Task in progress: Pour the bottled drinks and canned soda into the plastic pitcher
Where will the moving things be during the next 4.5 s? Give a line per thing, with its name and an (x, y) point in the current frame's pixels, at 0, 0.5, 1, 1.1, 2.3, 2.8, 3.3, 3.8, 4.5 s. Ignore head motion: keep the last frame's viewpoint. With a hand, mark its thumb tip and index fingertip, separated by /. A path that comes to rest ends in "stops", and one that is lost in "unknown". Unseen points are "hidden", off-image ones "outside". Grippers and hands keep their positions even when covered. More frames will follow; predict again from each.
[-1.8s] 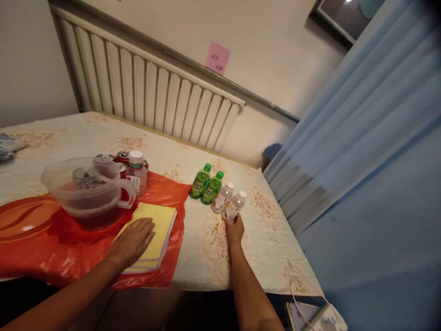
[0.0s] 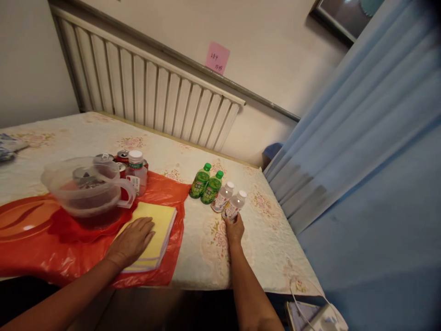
right hand: (227, 217)/(232, 214) (227, 217)/(232, 213) (226, 218)/(232, 215) (227, 217)/(232, 215) (228, 219)/(234, 215) (226, 228)/(231, 224) (217, 238)/(220, 233) (216, 239)/(217, 234) (216, 238)/(216, 234)

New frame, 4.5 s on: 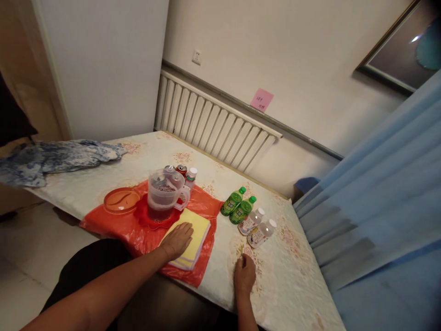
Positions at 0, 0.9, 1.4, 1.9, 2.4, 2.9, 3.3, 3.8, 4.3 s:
clear water bottle with green, white and red label: (189, 181) (189, 181) (189, 181) (198, 182) (210, 217) (201, 255) (198, 261) (187, 264) (168, 258)
white bottle cap: (194, 171) (194, 171) (194, 171) (203, 174) (230, 200) (223, 237) (221, 243) (216, 234) hidden
left hand: (189, 237)/(194, 233) (188, 239)/(194, 233) (188, 240)/(194, 234) (188, 240)/(194, 233) (191, 238)/(191, 219) (190, 274)/(197, 242) (185, 283)/(193, 251) (173, 289)/(180, 253) (161, 279)/(166, 247)
right hand: (242, 258)/(242, 255) (231, 234)/(232, 229) (190, 178)/(200, 169) (197, 176)/(202, 174) (223, 203)/(228, 196) (218, 245)/(224, 228) (215, 248)/(217, 236) (212, 236)/(215, 227) unknown

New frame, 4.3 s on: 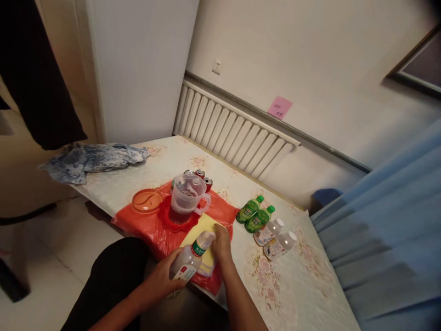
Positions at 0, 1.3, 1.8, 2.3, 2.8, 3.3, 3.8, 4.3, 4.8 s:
clear water bottle with green, white and red label: (189, 260) (176, 204) (191, 197) (194, 200) stops
clear plastic pitcher: (187, 197) (219, 192) (227, 200) (225, 197) (222, 197) (220, 194) (217, 193) stops
left hand: (185, 280)/(188, 249) (175, 215)/(171, 196) (189, 204)/(189, 192) (187, 209)/(190, 197) stops

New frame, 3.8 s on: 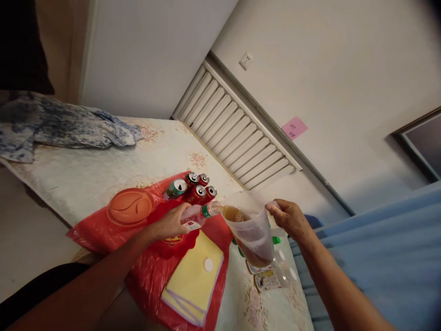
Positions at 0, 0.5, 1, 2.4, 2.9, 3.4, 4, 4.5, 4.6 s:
clear water bottle with green, white and red label: (196, 216) (196, 217) (196, 218) (196, 216) (184, 194) (165, 184) (190, 232) (221, 261) (223, 260)
white bottle cap: (208, 265) (208, 265) (208, 265) (208, 265) (208, 265) (208, 265) (208, 265) (222, 261) (225, 261)
clear plastic pitcher: (250, 230) (250, 230) (250, 231) (240, 232) (209, 221) (194, 206) stops
left hand: (189, 228)/(192, 210) (187, 229)/(192, 211) (188, 229)/(192, 212) (186, 228)/(192, 210) (185, 207)/(181, 186) (168, 199)/(158, 179) (187, 253)/(183, 218) (215, 277)/(217, 247) (215, 277)/(218, 247)
right hand: (264, 203)/(275, 217) (263, 204)/(274, 217) (262, 205)/(275, 218) (265, 214)/(272, 230) (251, 210)/(253, 225) (223, 211)/(222, 225) (215, 256)/(221, 246) (221, 261)/(224, 262) (237, 258)/(239, 255)

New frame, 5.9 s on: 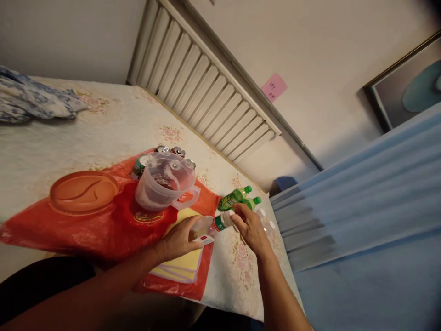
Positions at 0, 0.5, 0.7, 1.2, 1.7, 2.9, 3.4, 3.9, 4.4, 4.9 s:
clear water bottle with green, white and red label: (208, 228) (208, 231) (208, 227) (207, 233) (239, 246) (268, 245) (266, 242) stops
white bottle cap: (231, 217) (230, 221) (231, 216) (231, 215) (270, 233) (286, 237) (283, 235) stops
left hand: (201, 243)/(204, 219) (200, 244)/(204, 220) (201, 242)/(204, 218) (200, 250)/(210, 225) (195, 240)/(198, 232) (190, 242)/(186, 245) stops
right hand: (229, 213)/(229, 212) (226, 214)/(228, 208) (225, 227)/(230, 208) (202, 245)/(208, 231) (237, 253)/(241, 243) (267, 247)/(270, 245) (255, 251)/(259, 250) stops

